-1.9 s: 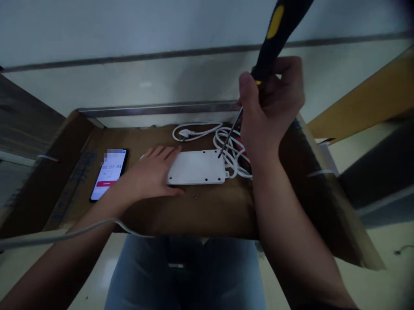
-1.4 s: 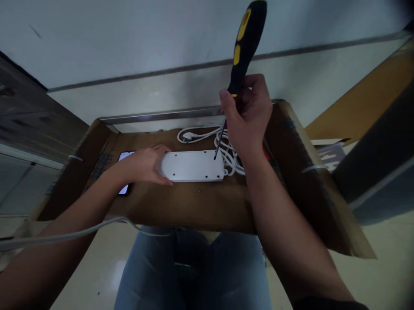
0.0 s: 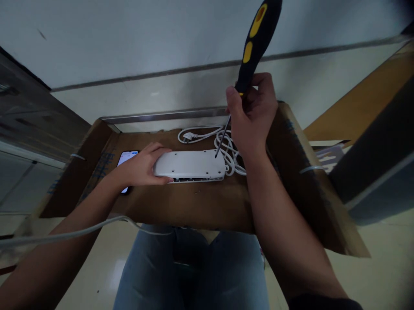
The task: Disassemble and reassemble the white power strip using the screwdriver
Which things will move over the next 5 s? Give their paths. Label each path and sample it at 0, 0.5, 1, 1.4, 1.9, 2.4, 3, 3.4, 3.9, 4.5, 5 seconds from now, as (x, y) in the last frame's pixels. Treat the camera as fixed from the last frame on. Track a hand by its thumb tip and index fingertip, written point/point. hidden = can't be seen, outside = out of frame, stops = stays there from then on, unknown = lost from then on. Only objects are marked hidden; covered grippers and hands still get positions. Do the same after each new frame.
black and yellow screwdriver: (246, 73) (255, 70) (229, 81) (211, 87) (209, 89) (209, 89) (212, 86) (217, 80) (207, 86) (212, 83) (205, 84)
right hand: (230, 86)/(240, 94) (234, 85)/(245, 91) (214, 99)/(224, 98) (204, 108)/(205, 102) (194, 115)/(197, 101) (195, 115)/(210, 106) (204, 110)/(201, 91) (207, 105)/(203, 88) (199, 115)/(209, 104) (201, 117)/(200, 94) (198, 115)/(203, 98)

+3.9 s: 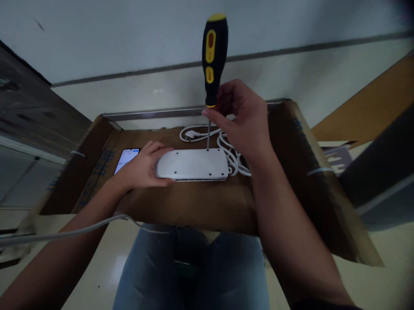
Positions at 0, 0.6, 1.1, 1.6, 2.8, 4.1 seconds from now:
black and yellow screwdriver: (212, 81) (217, 78) (209, 79) (213, 79) (216, 75) (227, 77)
right hand: (203, 112)/(213, 101) (205, 114)/(204, 90) (202, 112)/(207, 94) (199, 114)/(204, 106) (210, 110)/(208, 87) (209, 101)/(218, 98)

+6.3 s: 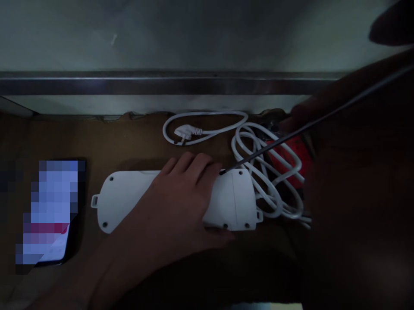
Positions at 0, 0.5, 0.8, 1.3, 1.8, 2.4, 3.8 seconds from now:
white power strip: (176, 201) (178, 200) (177, 211) (177, 221) stops
left hand: (230, 229)/(222, 173) (222, 229)/(221, 168) (241, 215)/(240, 168) (259, 174)/(243, 171) (292, 166)/(255, 159) (293, 183)/(258, 179) (272, 172)/(261, 166)

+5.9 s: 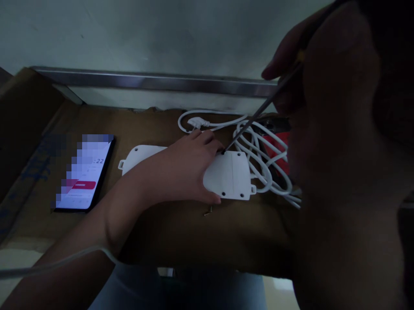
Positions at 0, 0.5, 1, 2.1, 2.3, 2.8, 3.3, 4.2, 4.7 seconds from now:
black and yellow screwdriver: hidden hidden hidden hidden hidden (250, 269) (206, 243) (207, 227) (207, 227)
white power strip: (187, 173) (186, 172) (186, 172) (194, 169) (197, 169) (196, 170) (195, 177) (191, 174) (191, 170)
left hand: (217, 198)/(224, 158) (208, 199)/(218, 158) (206, 193)/(218, 159) (163, 196)/(170, 152) (161, 196)/(169, 155) (168, 199)/(174, 151) (170, 199)/(172, 152) (174, 199)/(175, 154) (169, 195)/(179, 148)

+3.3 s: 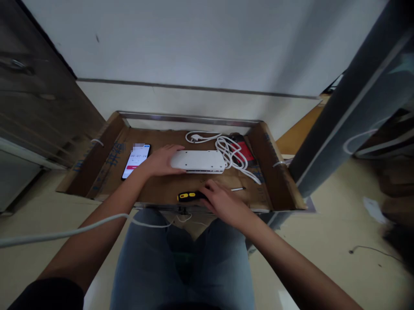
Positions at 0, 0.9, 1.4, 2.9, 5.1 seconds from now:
black and yellow screwdriver: (204, 195) (204, 185) (204, 185) (197, 194) hidden
white power strip: (197, 161) (194, 158) (193, 155) stops
left hand: (185, 172)/(185, 151) (186, 173)/(186, 151) (184, 172)/(188, 149) (205, 171)/(209, 153) (216, 173)/(214, 154)
right hand: (200, 203)/(201, 191) (206, 173)/(204, 151) (207, 173)/(203, 149) (200, 189)/(201, 189) unknown

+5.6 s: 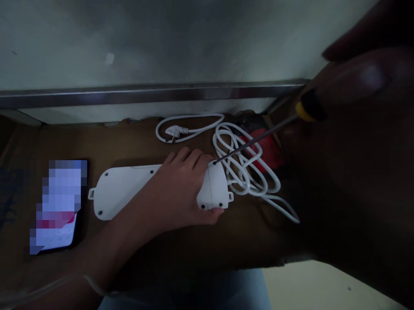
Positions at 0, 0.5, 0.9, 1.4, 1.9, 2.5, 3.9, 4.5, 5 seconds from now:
black and yellow screwdriver: hidden hidden hidden hidden (277, 85) hidden (282, 40) (282, 53) hidden
left hand: (218, 208)/(211, 167) (215, 207)/(211, 166) (211, 205)/(208, 163) (218, 207)/(209, 162) (218, 208)/(210, 160) (221, 154)/(219, 156) (219, 155)/(223, 155) (223, 177)/(222, 153) (217, 200)/(213, 162)

